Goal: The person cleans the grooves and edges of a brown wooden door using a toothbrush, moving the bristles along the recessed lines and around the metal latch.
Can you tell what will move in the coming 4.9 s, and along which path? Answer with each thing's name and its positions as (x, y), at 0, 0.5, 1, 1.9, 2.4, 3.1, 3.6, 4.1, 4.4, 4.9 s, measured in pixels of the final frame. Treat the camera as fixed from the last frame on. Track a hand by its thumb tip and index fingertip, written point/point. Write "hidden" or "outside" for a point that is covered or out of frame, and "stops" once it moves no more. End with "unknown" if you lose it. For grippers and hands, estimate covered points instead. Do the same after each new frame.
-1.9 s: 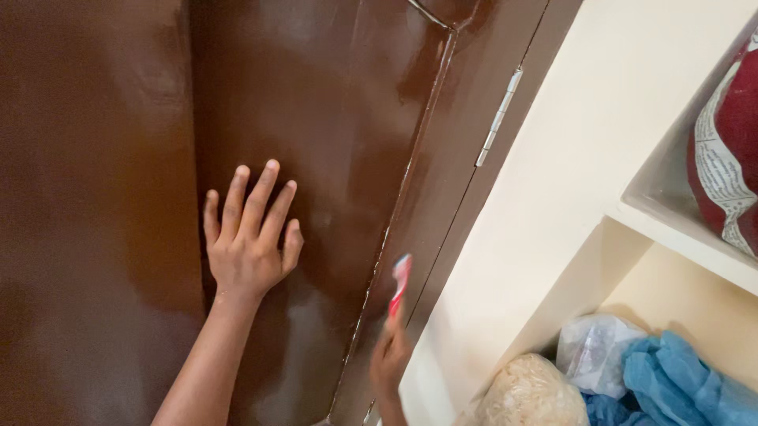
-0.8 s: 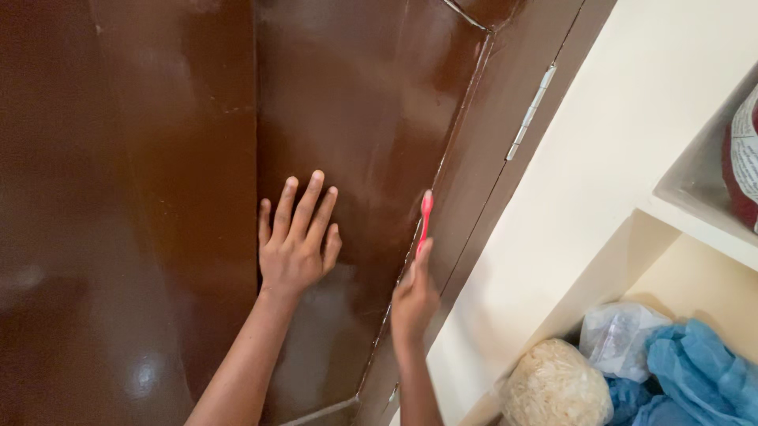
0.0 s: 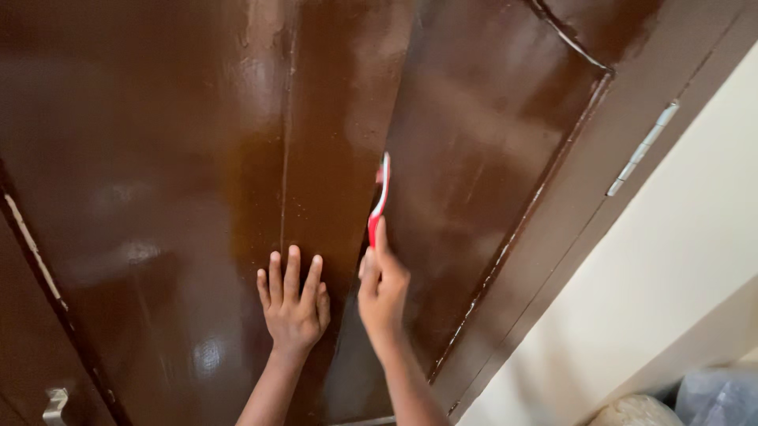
red and white toothbrush: (378, 211) (381, 184) (384, 183) (391, 266) (458, 287) (348, 254) (325, 301) (314, 261) (322, 164) (320, 175)
left hand: (321, 284)/(317, 257) (317, 286)/(313, 260) (319, 285)/(315, 259) (315, 282)/(310, 257) (314, 280)/(310, 254) (319, 281)/(304, 253) (279, 289)/(256, 237) (234, 285)/(182, 249) (237, 297)/(185, 249) (239, 308)/(199, 255)
right hand: (371, 267)/(379, 232) (374, 236)/(384, 203) (376, 238)/(385, 207) (429, 279)/(426, 279) (444, 309)/(446, 303) (384, 275)/(381, 255) (360, 289)/(330, 279) (328, 298)/(327, 267) (316, 223)/(322, 184) (302, 219)/(319, 183)

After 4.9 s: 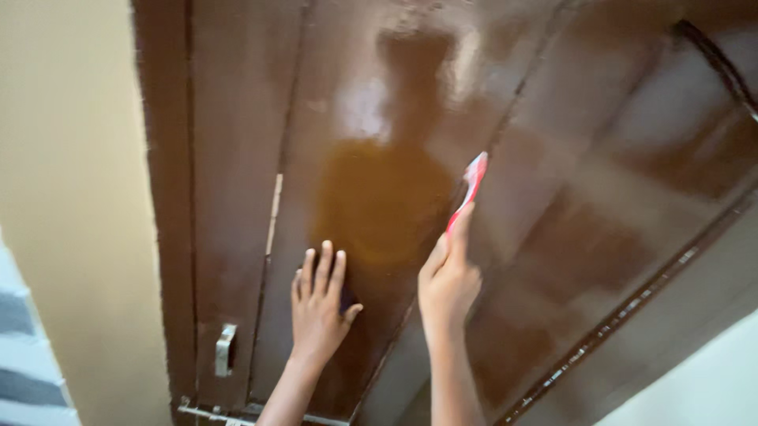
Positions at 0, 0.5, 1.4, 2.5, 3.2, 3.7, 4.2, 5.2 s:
red and white toothbrush: (465, 204) (377, 122) (251, 236) (152, 63) (132, 49) (191, 138) (187, 125) (295, 153)
left hand: (358, 308)/(340, 254) (264, 265)/(237, 241) (268, 265)/(238, 241) (249, 257)/(218, 231) (242, 198)/(208, 164) (167, 249)/(166, 226) (162, 286)/(145, 262) (257, 267)/(245, 252)
right hand: (439, 240)/(464, 210) (388, 175)/(387, 146) (287, 256)/(270, 231) (216, 105)/(178, 61) (199, 119)/(154, 54) (242, 183)/(220, 158) (237, 168)/(238, 170) (344, 188)/(351, 195)

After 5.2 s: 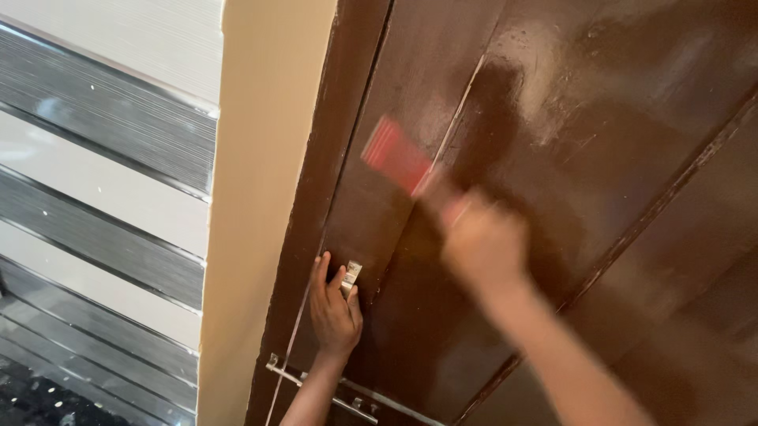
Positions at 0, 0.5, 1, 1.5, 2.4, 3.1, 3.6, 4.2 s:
red and white toothbrush: (415, 175) (400, 248) (403, 239) (426, 116) (398, 278) (489, 113) outside (678, 123)
left hand: (355, 286)/(342, 268) (362, 282)/(347, 266) (357, 276)/(348, 261) (356, 281)/(347, 267) (363, 273)/(351, 257) (359, 272)/(349, 256) (361, 264)/(351, 248) (354, 257)/(361, 234)
right hand: (460, 217)/(467, 225) (449, 272)/(417, 255) (451, 259)/(423, 243) (469, 146)/(464, 136) (385, 310)/(404, 282) (471, 167)/(488, 134) (567, 46)/(563, 72) (651, 171)/(637, 198)

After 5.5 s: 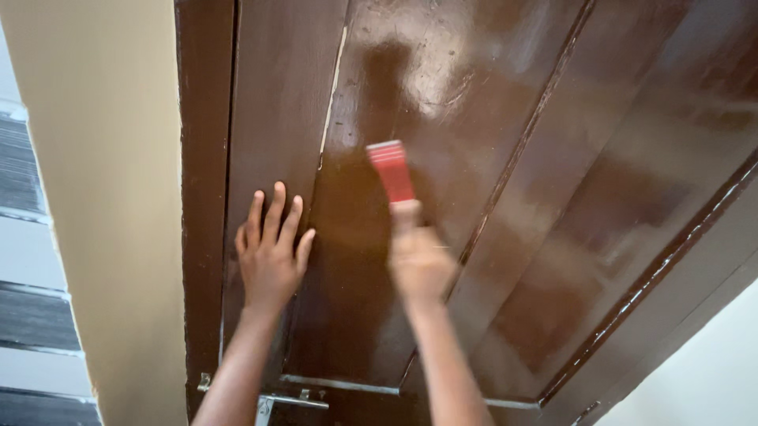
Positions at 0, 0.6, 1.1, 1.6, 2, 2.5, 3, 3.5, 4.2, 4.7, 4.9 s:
red and white toothbrush: (400, 193) (475, 214) (450, 236) (394, 266) (435, 272) (390, 302) (304, 291) (377, 293) (364, 285) (332, 316) (420, 299)
left hand: (311, 233)/(297, 200) (292, 232)/(292, 204) (293, 232)/(293, 204) (292, 232)/(293, 205) (294, 232)/(293, 205) (290, 233)/(291, 206) (281, 238)/(286, 205) stops
right hand: (399, 228)/(403, 246) (446, 243)/(441, 258) (433, 262)/(426, 285) (403, 292)/(410, 275) (421, 302)/(425, 291) (389, 331)/(388, 321) (300, 330)/(308, 303) (367, 320)/(378, 303) (363, 310)/(361, 324) (367, 326)/(364, 325) (416, 318)/(412, 337)

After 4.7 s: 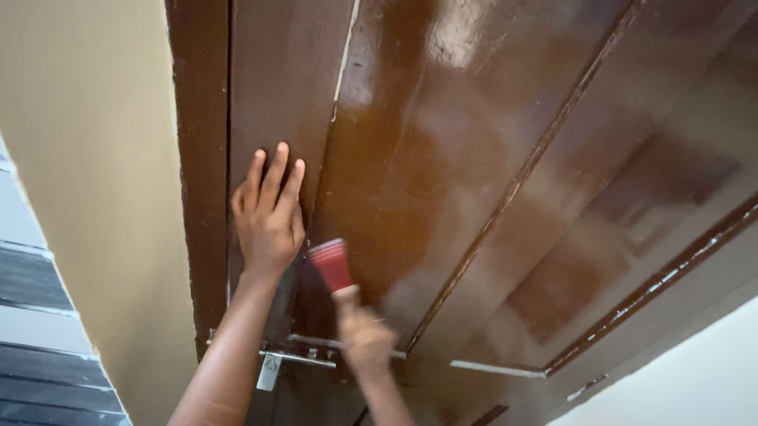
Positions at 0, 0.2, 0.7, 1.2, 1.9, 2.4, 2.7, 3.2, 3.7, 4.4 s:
red and white toothbrush: (339, 282) (433, 273) (448, 283) (420, 302) (524, 185) (557, 145) (543, 170) (528, 183) (487, 244) (460, 302)
left hand: (290, 196)/(300, 163) (286, 194)/(297, 163) (282, 194)/(293, 161) (276, 192)/(287, 159) (272, 190)/(280, 158) (370, 225)/(376, 196) (371, 228)/(377, 199) (366, 227)/(373, 199) (368, 228)/(373, 199) (359, 225)/(367, 196)
right hand: (375, 296)/(371, 294) (426, 292)/(420, 310) (433, 310)/(443, 298) (414, 324)/(427, 309) (510, 218)/(532, 196) (538, 183)/(560, 158) (517, 202)/(550, 176) (501, 215)/(536, 186) (487, 286)/(501, 259) (493, 313)/(481, 291)

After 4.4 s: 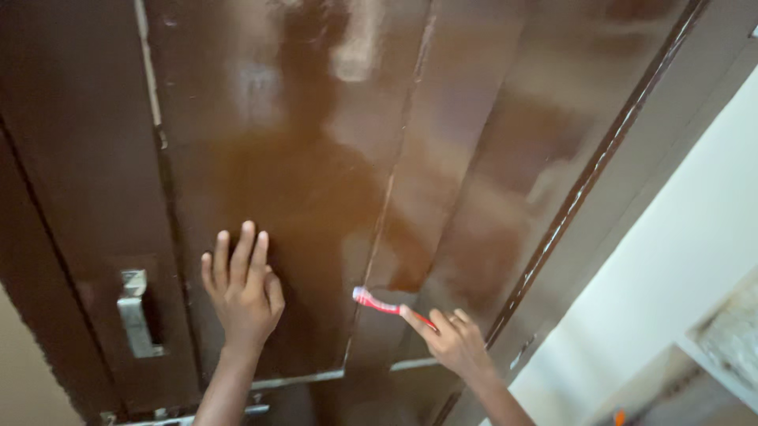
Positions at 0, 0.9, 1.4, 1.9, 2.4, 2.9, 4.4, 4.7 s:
red and white toothbrush: (393, 309) (395, 240) (416, 134) (427, 106) (391, 326) (399, 351) (557, 129) (462, 160)
left hand: (270, 265)/(268, 235) (356, 263)/(330, 221) (376, 267)/(343, 226) (377, 275)/(351, 241) (379, 277)/(362, 242) (384, 272)/(369, 242) (426, 231)/(422, 200) (427, 230)/(421, 199)
right hand: (428, 309)/(408, 293) (425, 253)/(426, 248) (412, 181)/(422, 153) (429, 148)/(433, 112) (395, 327)/(396, 302) (414, 303)/(412, 282) (535, 158)/(554, 136) (468, 192)/(476, 168)

